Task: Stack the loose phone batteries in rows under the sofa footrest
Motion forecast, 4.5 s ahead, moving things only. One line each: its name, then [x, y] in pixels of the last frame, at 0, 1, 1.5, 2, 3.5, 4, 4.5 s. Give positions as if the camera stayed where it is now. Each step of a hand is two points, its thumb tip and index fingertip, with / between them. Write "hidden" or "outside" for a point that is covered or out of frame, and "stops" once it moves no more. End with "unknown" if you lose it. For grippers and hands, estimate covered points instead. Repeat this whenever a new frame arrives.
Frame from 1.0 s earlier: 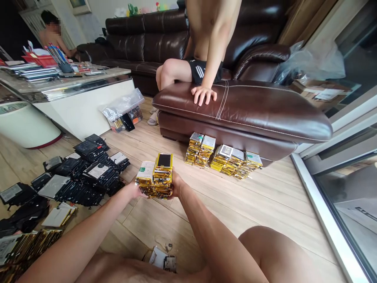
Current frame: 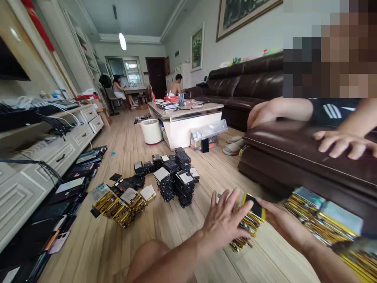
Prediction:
double stack of yellow batteries with black top: [246, 220] [246, 220] [239, 216] [245, 205] [271, 185] stops
left hand: [255, 243]/[253, 203] [201, 201]/[205, 201] [211, 213]/[217, 211] [220, 203]/[226, 203] [248, 182]/[255, 187] [247, 182]/[253, 186] [249, 183]/[257, 186]
right hand: [258, 201]/[250, 204] [262, 247]/[252, 237] [236, 243]/[244, 237] [242, 229]/[249, 226] [262, 209]/[271, 208] [251, 213]/[252, 202] [256, 211]/[256, 202]

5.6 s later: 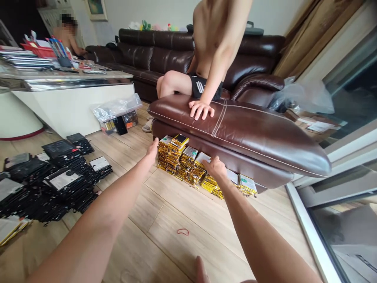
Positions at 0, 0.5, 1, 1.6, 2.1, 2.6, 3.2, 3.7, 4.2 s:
stack of yellow batteries with white-green top: hidden hidden hidden hidden hidden outside [20, 249] [26, 235] [121, 189]
left hand: [157, 138]/[158, 140] [154, 137]/[155, 141] outside unknown

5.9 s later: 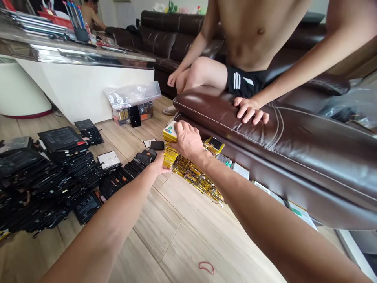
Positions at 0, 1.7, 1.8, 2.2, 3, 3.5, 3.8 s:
stack of yellow batteries with white-green top: [171, 143] [175, 142] [176, 143] [180, 146] [196, 162] stops
small bunch of silver batteries: hidden [179, 127] [181, 127] [186, 127] [200, 135] [203, 133] [210, 139]
right hand: [170, 143]/[174, 129] [182, 130]/[184, 126] [195, 116]/[190, 121] [219, 138]/[213, 140] [238, 160]/[230, 160] [241, 155]/[236, 153] [229, 131]/[222, 143]

